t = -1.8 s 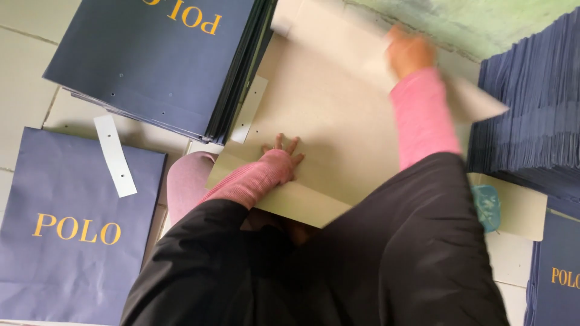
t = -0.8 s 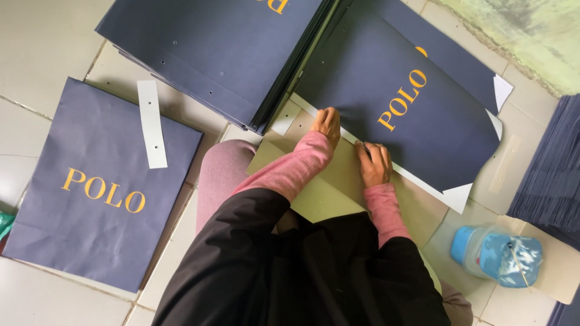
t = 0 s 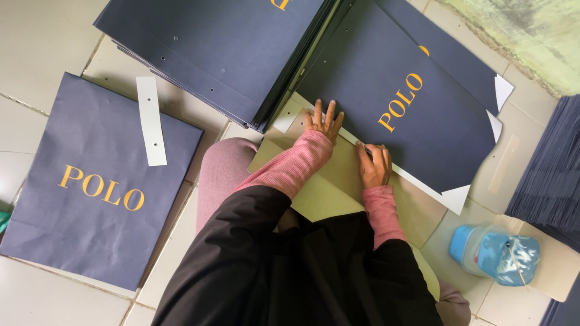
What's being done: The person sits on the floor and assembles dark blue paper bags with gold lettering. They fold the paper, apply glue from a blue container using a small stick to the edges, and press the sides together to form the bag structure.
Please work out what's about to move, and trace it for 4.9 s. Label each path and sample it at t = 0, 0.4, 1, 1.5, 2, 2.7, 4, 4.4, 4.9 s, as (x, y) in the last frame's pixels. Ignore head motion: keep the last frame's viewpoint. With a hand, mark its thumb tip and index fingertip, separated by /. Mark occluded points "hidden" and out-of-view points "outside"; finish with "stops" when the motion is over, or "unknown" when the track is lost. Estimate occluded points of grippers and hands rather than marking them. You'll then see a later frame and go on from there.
dark blue POLO paper bag sheet: (376, 127) (377, 119) (380, 112) (358, 111) (359, 112) (359, 113) (359, 113) (390, 123) (371, 134)
left hand: (331, 144)/(340, 116) (328, 141)/(340, 114) (323, 140)/(342, 115) (327, 143)/(343, 115) (323, 142)/(344, 116) (323, 140)/(342, 115) (324, 139)/(343, 115) (328, 132)/(342, 117) (321, 150)/(336, 114)
right hand: (362, 148)/(356, 144) (355, 102)/(362, 79) (347, 19)/(359, 1) (347, 20)/outside (347, 20)/outside (347, 20)/outside (348, 20)/outside (349, 68)/(356, 45) (472, 100)/(486, 87)

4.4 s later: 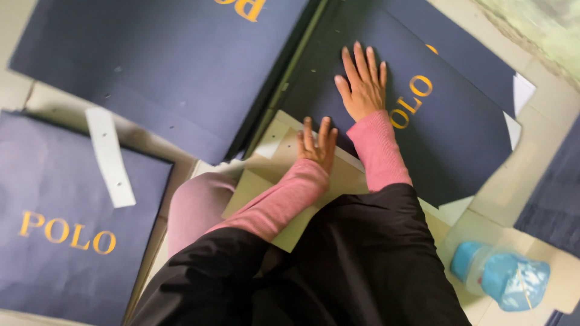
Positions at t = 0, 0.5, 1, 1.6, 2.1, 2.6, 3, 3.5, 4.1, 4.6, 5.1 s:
dark blue POLO paper bag sheet: (390, 140) (357, 148) (362, 147) (355, 146) (366, 150) (359, 146) (366, 149) (358, 144) (370, 152) (388, 154) (365, 155)
left hand: (320, 150)/(335, 131) (313, 166)/(328, 128) (313, 164)/(326, 130) (312, 164)/(325, 130) (315, 160)/(329, 130) (315, 168)/(326, 134) (318, 166)/(327, 134) (319, 165)/(329, 132) (278, 164)/(269, 132) (262, 203)/(273, 184) (285, 230)/(296, 172)
right hand: (341, 77)/(348, 48) (486, 104)/(504, 88) (352, 71)/(359, 44) (498, 114)/(515, 102) (330, 49)/(340, 22) (482, 116)/(503, 105) (404, 97)/(416, 76) (459, 196)/(478, 189) (363, 278)/(347, 261) (400, 259)/(384, 248) (369, 291)/(376, 260)

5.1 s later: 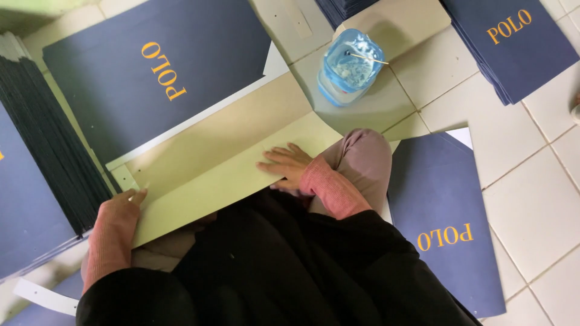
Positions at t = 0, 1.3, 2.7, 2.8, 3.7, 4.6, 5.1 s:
dark blue POLO paper bag sheet: (186, 122) (187, 111) (187, 111) (187, 111) (187, 111) (182, 122) (215, 101)
blue square glue container: (353, 62) (355, 54) (349, 56) (348, 55) (347, 53) (330, 72) (330, 72)
small wooden glue stick: (368, 58) (368, 52) (358, 57) (353, 62) (356, 56) (171, 72) (123, 149)
left hand: (165, 216)/(139, 182) (360, 96)/(315, 50) (349, 92)/(316, 56) (349, 92)/(316, 56) (349, 91)/(315, 55) (130, 201)/(134, 194) (121, 168)/(119, 160)
right hand: (273, 185)/(257, 164) (370, 57)/(373, 51) (364, 52)/(361, 55) (357, 56)/(356, 59) (360, 50)/(360, 54) (179, 63)/(181, 60) (124, 139)/(126, 138)

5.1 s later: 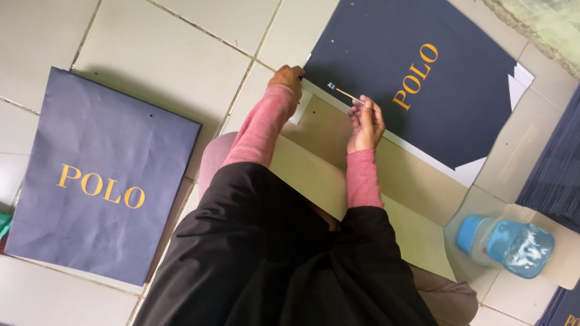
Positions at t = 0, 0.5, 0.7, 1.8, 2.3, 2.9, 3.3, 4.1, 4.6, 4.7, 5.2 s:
small wooden glue stick: (348, 95) (337, 92) (329, 84) (337, 90) (330, 86) (321, 81) (320, 81) (319, 81) (332, 91) (340, 93) (333, 89)
right hand: (370, 100)/(364, 96) (357, 93)/(353, 91) (349, 85)/(345, 83) (351, 89)/(348, 87) (345, 85)/(342, 82) (337, 80)/(332, 78) (335, 81)/(329, 79) (330, 81)/(324, 79) (343, 89)/(337, 89) (349, 92)/(344, 91) (345, 90)/(339, 88)

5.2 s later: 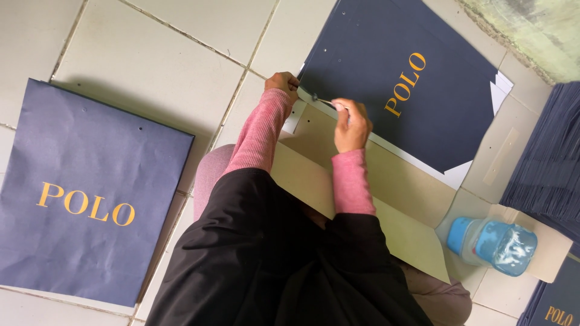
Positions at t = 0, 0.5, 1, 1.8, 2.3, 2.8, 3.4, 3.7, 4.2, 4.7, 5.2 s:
dark blue POLO paper bag sheet: (383, 128) (383, 128) (383, 127) (380, 128) (390, 140) (396, 147) (394, 131) stops
blue square glue container: (506, 248) (506, 248) (506, 248) (506, 248) (506, 248) (506, 248) (506, 246) (506, 246) (507, 245) (512, 244) (503, 235)
small wooden glue stick: (328, 102) (324, 98) (348, 117) (458, 195) (553, 294) (542, 274) (535, 271) (538, 264) (524, 250) (524, 251) (528, 239)
left hand: (292, 93)/(300, 86) (295, 99)/(300, 89) (295, 98)/(299, 88) (295, 100)/(294, 93) (342, 174)/(335, 168) (404, 226)/(389, 210) (486, 269)/(522, 221) (482, 256)/(518, 223) (492, 246)/(494, 230) (502, 249)/(499, 225) (479, 229)/(502, 210)
right hand: (340, 104)/(334, 102) (336, 100)/(328, 96) (358, 120)/(351, 118) (476, 212)/(471, 204) outside/(571, 299) (551, 276)/(554, 275) (537, 274)/(544, 273) (537, 268)/(547, 266) (528, 254)/(533, 250) (531, 262)/(536, 254) (534, 250)/(538, 242)

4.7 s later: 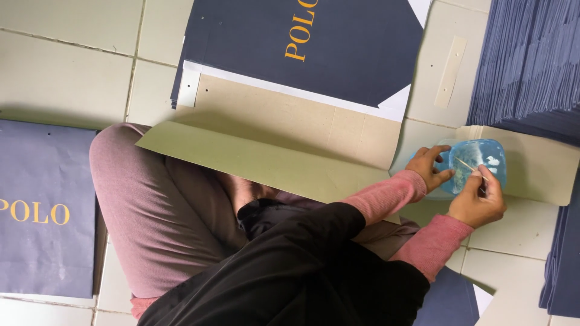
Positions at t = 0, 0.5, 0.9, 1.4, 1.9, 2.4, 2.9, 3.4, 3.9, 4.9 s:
blue square glue container: (477, 167) (448, 156) (323, 103) (192, 79) (173, 80) (178, 81) (177, 79) (146, 56) (133, 56) (133, 56)
small wooden glue stick: (468, 166) (445, 146) (302, 96) (126, 85) (87, 84) (110, 96) (128, 101) (163, 72) (279, 69) (226, 78)
left hand: (453, 172)/(450, 148) (410, 155)/(424, 125) (280, 117)/(279, 79) (147, 110)/(127, 71) (131, 108)/(108, 71) (140, 107)/(120, 71) (143, 106)/(124, 71) (122, 86)/(99, 51) (120, 73)/(104, 58) (222, 125)/(233, 112)
right hand: (479, 176)/(481, 166) (455, 156)/(456, 147) (322, 112)/(313, 105) (153, 93)/(133, 93) (107, 84)/(87, 85) (124, 89)/(111, 93) (135, 93)/(129, 98) (180, 71)/(176, 70) (298, 73)/(296, 71) (233, 86)/(225, 80)

